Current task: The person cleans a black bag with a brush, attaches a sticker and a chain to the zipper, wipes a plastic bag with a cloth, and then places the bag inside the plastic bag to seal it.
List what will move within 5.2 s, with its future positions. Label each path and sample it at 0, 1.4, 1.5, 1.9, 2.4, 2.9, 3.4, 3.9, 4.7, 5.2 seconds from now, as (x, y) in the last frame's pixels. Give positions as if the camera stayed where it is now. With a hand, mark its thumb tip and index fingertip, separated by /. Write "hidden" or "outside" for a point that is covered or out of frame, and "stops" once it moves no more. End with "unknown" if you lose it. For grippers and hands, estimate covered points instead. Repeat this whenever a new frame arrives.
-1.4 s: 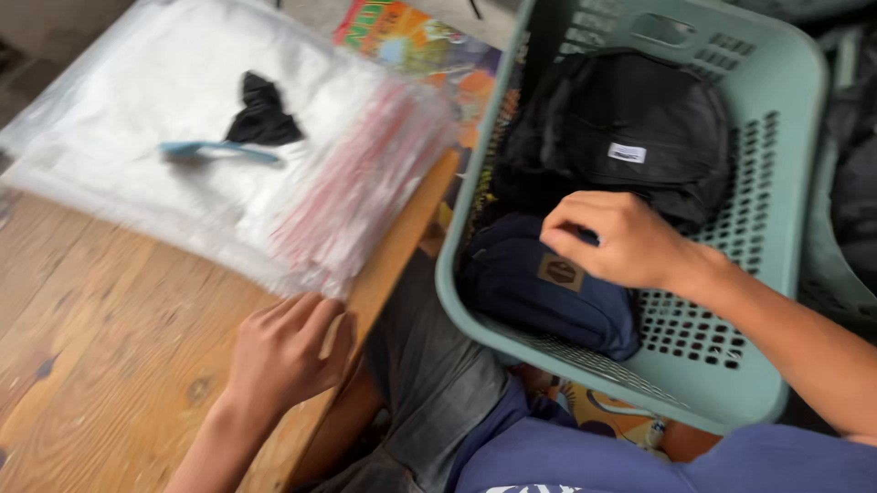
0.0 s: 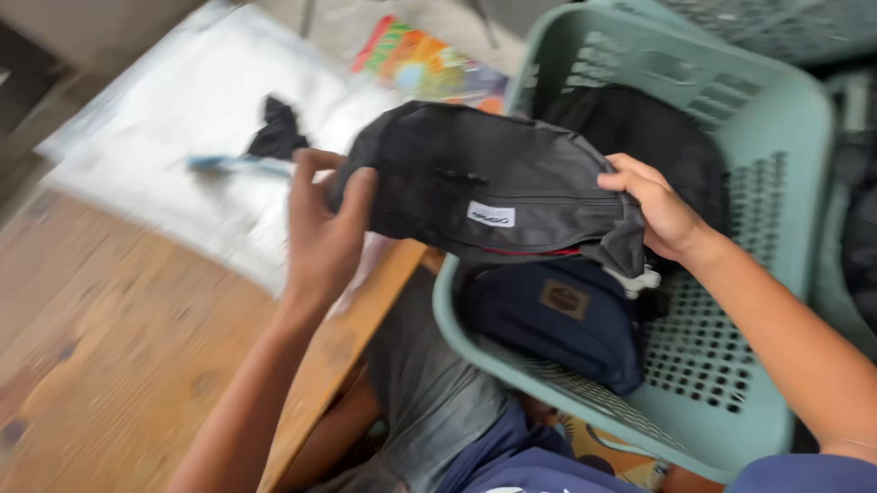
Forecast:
black zippered bag with white label: (491, 185) (120, 414) (126, 410) (136, 401) (112, 428) (130, 416) (125, 423) (132, 422) (147, 420) (137, 427)
light blue brush: (240, 164) (240, 164) (240, 164) (243, 166) (94, 394) (95, 399) (82, 365) (89, 370) (121, 374) (118, 419)
left hand: (360, 172)/(343, 164) (115, 436)/(59, 420) (116, 433)/(61, 417) (114, 418)/(82, 391) (107, 432)/(23, 404) (88, 428)/(43, 408) (90, 438)/(41, 412) (98, 437)/(43, 412) (99, 437)/(58, 405) (115, 435)/(66, 403)
right hand: (606, 187)/(588, 167) (198, 311)/(206, 295) (218, 235)/(227, 223) (266, 173)/(256, 163) (101, 390)/(92, 382) (106, 397)/(97, 390) (100, 369)/(82, 367) (105, 374)/(80, 369) (137, 378)/(123, 374) (134, 419)/(126, 418)

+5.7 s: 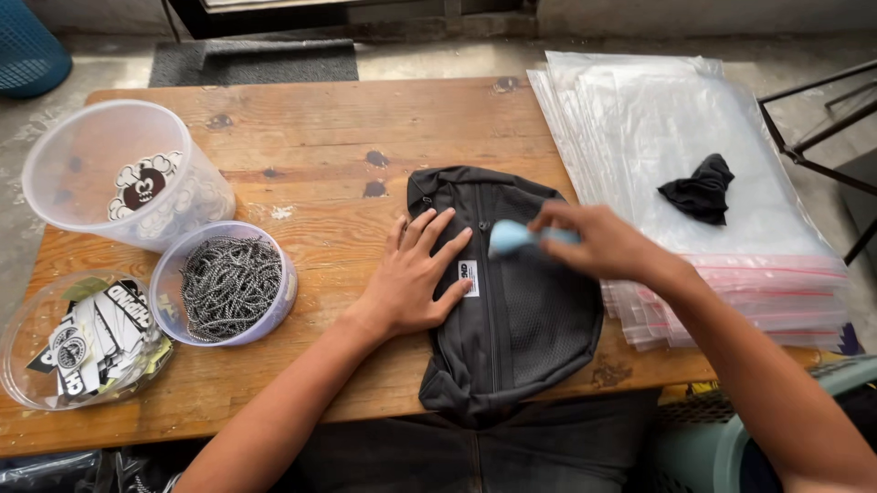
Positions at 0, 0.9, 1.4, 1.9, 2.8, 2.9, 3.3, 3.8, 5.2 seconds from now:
light blue brush: (534, 238) (608, 301) (549, 351) (515, 218) (576, 341) (595, 347) (638, 280) (592, 196) (609, 359)
left hand: (469, 285)/(470, 232) (471, 287)/(470, 235) (471, 287)/(471, 234) (442, 267)/(449, 221) (446, 268)/(446, 219) (448, 268)/(447, 219) (558, 259)/(598, 223) (548, 232)/(568, 210) (547, 342)/(555, 341)
right hand: (544, 247)/(537, 232) (617, 310)/(606, 304) (562, 368)/(548, 357) (526, 228)/(518, 228) (593, 342)/(575, 332) (608, 355)/(592, 350) (651, 288)/(643, 272) (604, 204)/(598, 193) (617, 379)/(617, 369)

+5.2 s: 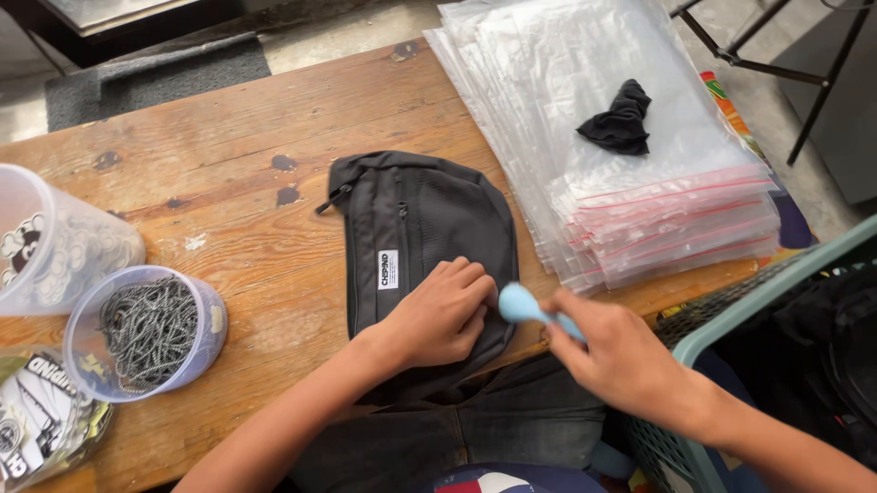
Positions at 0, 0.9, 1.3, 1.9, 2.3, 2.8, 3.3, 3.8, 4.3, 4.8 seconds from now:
black zippered bag with white label: (425, 274) (418, 268) (423, 266) (421, 265) (431, 188) (408, 250) (408, 253) stops
light blue brush: (540, 314) (452, 297) (464, 285) (494, 321) (601, 144) (497, 124) (444, 167) (369, 158) (404, 301) (395, 304)
left hand: (477, 311)/(485, 309) (393, 272)/(390, 223) (388, 277)/(384, 235) (385, 274)/(382, 234) (297, 276)/(347, 223) (330, 243)/(326, 208) (371, 269)/(334, 203) (349, 260)/(341, 221) (347, 257)/(341, 225) (347, 260)/(344, 230)
right hand: (550, 332)/(549, 322) (466, 306)/(454, 294) (482, 294)/(469, 282) (518, 304)/(503, 299) (550, 159)/(579, 178) (474, 174)/(501, 154) (442, 193)/(464, 174) (379, 166)/(369, 154) (415, 322)/(399, 305) (406, 326)/(395, 310)

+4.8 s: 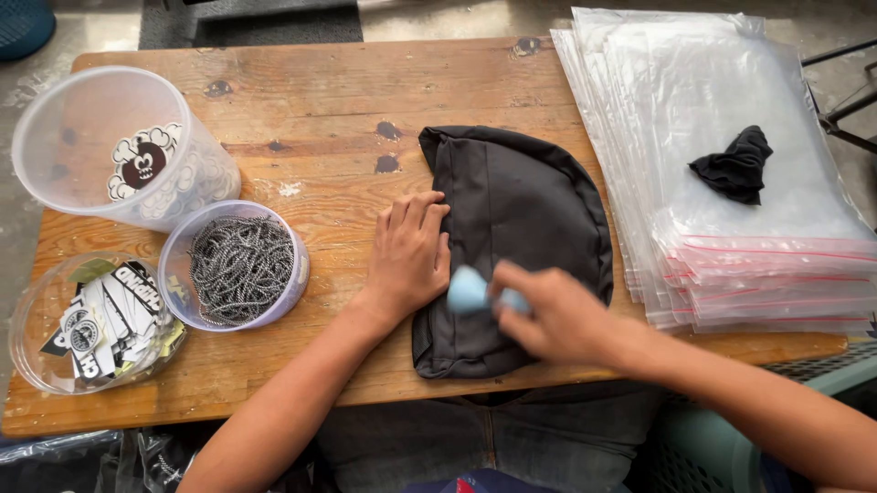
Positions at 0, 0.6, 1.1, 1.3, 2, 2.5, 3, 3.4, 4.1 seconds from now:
light blue brush: (492, 296) (536, 142) (543, 100) (511, 153) (619, 310) (508, 365) (588, 292) (561, 166) (594, 199)
left hand: (443, 240)/(448, 210) (471, 256)/(472, 205) (469, 262)/(489, 214) (470, 262)/(498, 213) stops
right hand: (500, 321)/(491, 302) (541, 157)/(541, 143) (547, 120)/(534, 111) (522, 159)/(517, 145) (629, 325)/(617, 305) (520, 379)/(512, 368) (604, 307)/(588, 299) (567, 179)/(567, 165) (601, 210)/(601, 195)

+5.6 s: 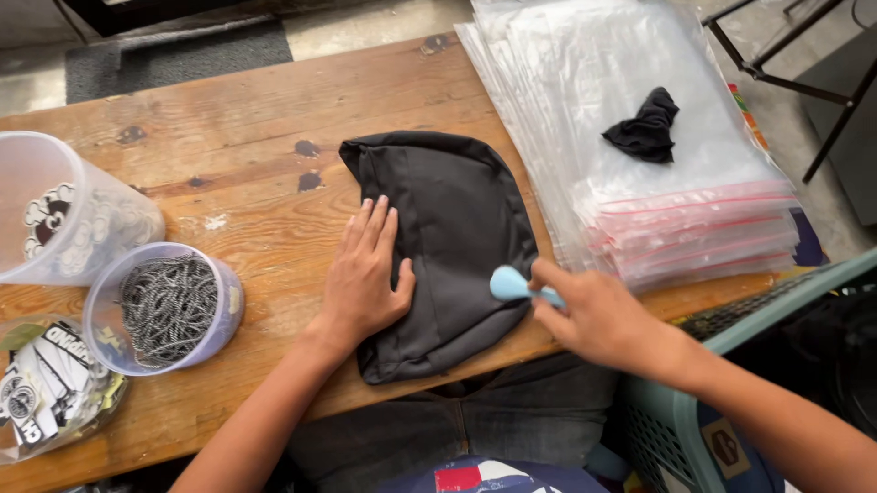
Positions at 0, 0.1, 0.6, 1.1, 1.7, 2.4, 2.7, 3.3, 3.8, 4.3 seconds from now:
black zippered bag with white label: (441, 256) (448, 258) (451, 253) (450, 250) (433, 256) (440, 266) (443, 265) (428, 256) (440, 252) (418, 250)
light blue brush: (529, 290) (528, 318) (536, 304) (482, 329) (550, 291) (581, 67) (584, 60) (573, 86) stops
left hand: (408, 265)/(396, 211) (410, 266)/(404, 213) (469, 338)/(457, 313) (455, 293)/(449, 302) (457, 300)/(445, 308) (424, 265)/(430, 256) (417, 260)/(423, 245) (396, 250)/(405, 240) (284, 217)/(308, 214) (256, 226)/(279, 221)
right hand: (533, 308)/(534, 289) (537, 335)/(533, 319) (546, 312)/(542, 297) (499, 345)/(501, 339) (576, 313)/(571, 306) (586, 105)/(594, 70) (570, 124)/(567, 88) (540, 290)/(504, 272) (338, 264)/(383, 249) (377, 222)/(397, 237)

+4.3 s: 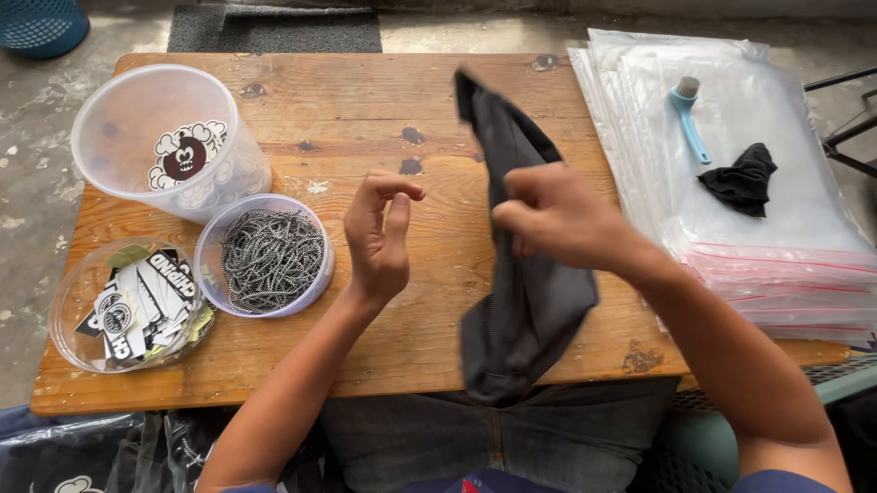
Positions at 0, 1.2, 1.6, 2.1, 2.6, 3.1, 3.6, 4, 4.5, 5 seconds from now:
short metal ball chain: hidden hidden hidden (147, 197) (330, 230) (469, 254) (579, 274) (578, 235) (593, 251) (572, 260)
skull and crossbones sticker tag: (185, 157) (185, 157) (185, 157) (185, 157) (161, 142) (123, 118) (505, 220) (525, 260) (576, 265) (557, 273)
left hand: (399, 192)/(419, 192) (117, 305)/(136, 302) (103, 280)/(116, 280) (92, 211)/(96, 197) (92, 167)/(108, 169) (103, 150)/(14, 100) (510, 196)/(506, 189) (528, 240)/(529, 234) (590, 248)/(589, 241) (566, 253)/(565, 251)
right hand: (501, 212)/(517, 229) (280, 273)/(268, 262) (246, 268)/(246, 258) (152, 156)/(173, 160) (192, 168)/(218, 141) (146, 104)/(183, 111) (577, 206)/(557, 213) (586, 235)/(578, 209) (604, 235)/(596, 232) (575, 264)/(569, 248)

